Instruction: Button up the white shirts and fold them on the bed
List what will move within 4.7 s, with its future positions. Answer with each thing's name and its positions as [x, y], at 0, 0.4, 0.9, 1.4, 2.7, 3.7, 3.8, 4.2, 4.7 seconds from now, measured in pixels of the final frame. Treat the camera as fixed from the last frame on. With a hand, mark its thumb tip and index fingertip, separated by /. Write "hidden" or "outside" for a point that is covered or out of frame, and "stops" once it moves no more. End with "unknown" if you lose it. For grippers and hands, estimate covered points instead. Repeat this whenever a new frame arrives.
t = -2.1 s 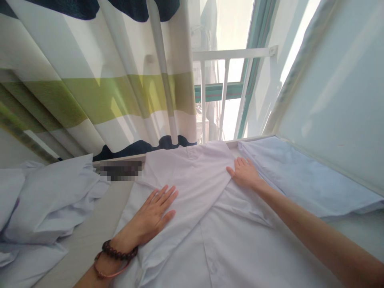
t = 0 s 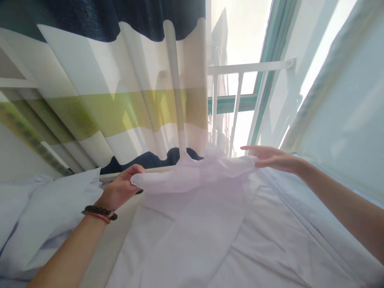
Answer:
white button-up shirt: [201, 224] [220, 273] outside [221, 277] [216, 245] [221, 261] [220, 264] [220, 265] [228, 282]
left hand: [141, 181]/[142, 174] [171, 224]/[171, 214] [166, 264]/[164, 263] [175, 200]/[178, 191] [188, 190]/[184, 179] [162, 232]/[176, 218] [165, 224]/[172, 215] [160, 221]/[163, 213] [133, 232]/[143, 221]
right hand: [254, 164]/[239, 149] [260, 215]/[243, 198] [275, 242]/[266, 240] [245, 199]/[232, 192] [224, 179]/[225, 170] [269, 216]/[250, 208] [265, 208]/[252, 205] [266, 207]/[258, 206] [294, 223]/[278, 220]

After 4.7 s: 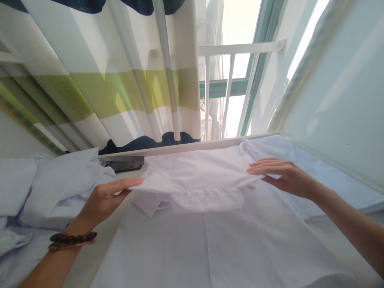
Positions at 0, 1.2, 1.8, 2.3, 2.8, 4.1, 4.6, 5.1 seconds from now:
white button-up shirt: [207, 218] [208, 231] [207, 224] [206, 222] [207, 212] [201, 207] [205, 207] [201, 208]
left hand: [133, 191]/[141, 185] [125, 257]/[123, 274] [191, 176]/[190, 167] [173, 176]/[169, 166] [175, 164]/[172, 158] [149, 235]/[163, 213] [137, 218]/[149, 214] unknown
right hand: [260, 178]/[249, 178] [290, 240]/[286, 251] [203, 172]/[205, 162] [228, 160]/[228, 159] [211, 155]/[214, 149] [265, 203]/[243, 189] [271, 194]/[266, 199] [248, 166]/[246, 165]

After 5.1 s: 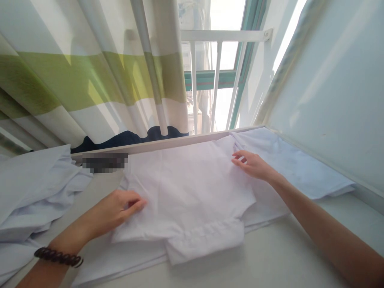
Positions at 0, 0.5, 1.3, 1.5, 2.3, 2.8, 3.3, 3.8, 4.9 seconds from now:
right hand: [233, 160]/[232, 159] [233, 147]/[233, 151] [213, 149]/[218, 143] [216, 148]/[221, 143] [210, 148]/[219, 140] [220, 165]/[224, 154] [196, 201]/[202, 178] [215, 185]/[218, 170] [231, 174]/[238, 161]

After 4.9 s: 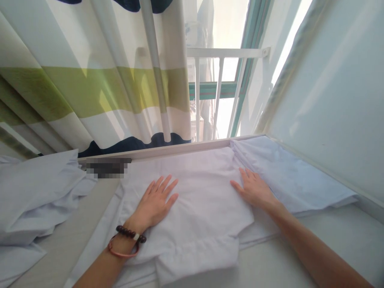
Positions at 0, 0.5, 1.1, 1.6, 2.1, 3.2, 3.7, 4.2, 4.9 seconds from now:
white button-up shirt: [187, 212] [181, 217] [179, 216] [178, 213] [177, 211] [185, 217] [174, 228] [144, 236] [159, 229]
left hand: [175, 195]/[176, 182] [196, 210]/[201, 193] [223, 266]/[220, 255] [246, 254]/[236, 228] [237, 239]/[242, 244] [252, 205]/[254, 208] [169, 235]/[170, 223] [90, 256]/[95, 238] [159, 196]/[160, 181]
right hand: [233, 181]/[240, 169] [237, 172]/[245, 181] [234, 181]/[236, 175] [235, 167]/[237, 169] [224, 158]/[228, 160] [235, 148]/[236, 150] [190, 146]/[192, 145] [137, 161]/[142, 161] [174, 169]/[178, 163]

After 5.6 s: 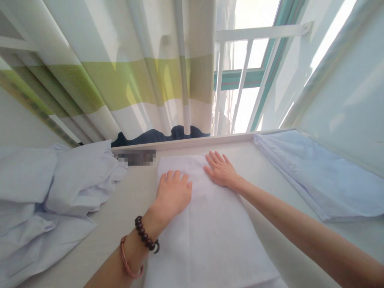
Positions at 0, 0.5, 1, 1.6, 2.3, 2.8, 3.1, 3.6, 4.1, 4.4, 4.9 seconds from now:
white button-up shirt: [204, 224] [201, 214] [199, 220] [193, 220] [219, 210] [220, 210] [217, 214] [220, 207] [218, 214] [221, 212] [212, 211]
left hand: [190, 183]/[187, 181] [182, 165]/[179, 158] [167, 169]/[161, 163] [178, 170]/[168, 159] [181, 167]/[178, 156] [188, 171]/[185, 163] [183, 173]/[181, 169] [183, 171]/[182, 166] [192, 166]/[189, 166] [193, 165]/[193, 156] [191, 163]/[189, 155]
right hand: [205, 168]/[206, 157] [204, 160]/[206, 151] [227, 172]/[218, 165] [215, 172]/[213, 170] [228, 162]/[229, 152] [224, 181]/[223, 166] [239, 237]/[222, 198] [218, 179]/[213, 169] [211, 181]/[213, 171] [203, 158]/[203, 152] [202, 155]/[205, 149]

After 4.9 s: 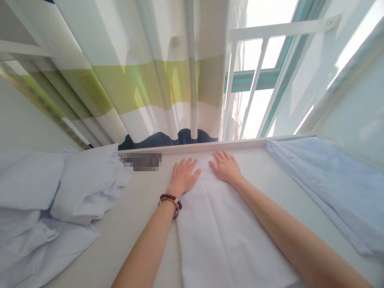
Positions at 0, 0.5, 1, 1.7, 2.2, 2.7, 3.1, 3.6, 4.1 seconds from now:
white button-up shirt: [222, 226] [218, 239] [214, 239] [217, 241] [217, 241] [217, 241] [217, 240] [218, 241] [210, 238]
left hand: [199, 170]/[197, 161] [204, 178]/[203, 167] [188, 176]/[186, 166] [195, 190]/[193, 177] [194, 190]/[194, 177] [193, 189]/[194, 177] [189, 186]/[189, 175] [211, 229]/[217, 205] [209, 218]/[211, 195]
right hand: [211, 162]/[214, 154] [217, 172]/[222, 160] [222, 167]/[224, 157] [229, 183]/[228, 169] [229, 183]/[228, 169] unknown

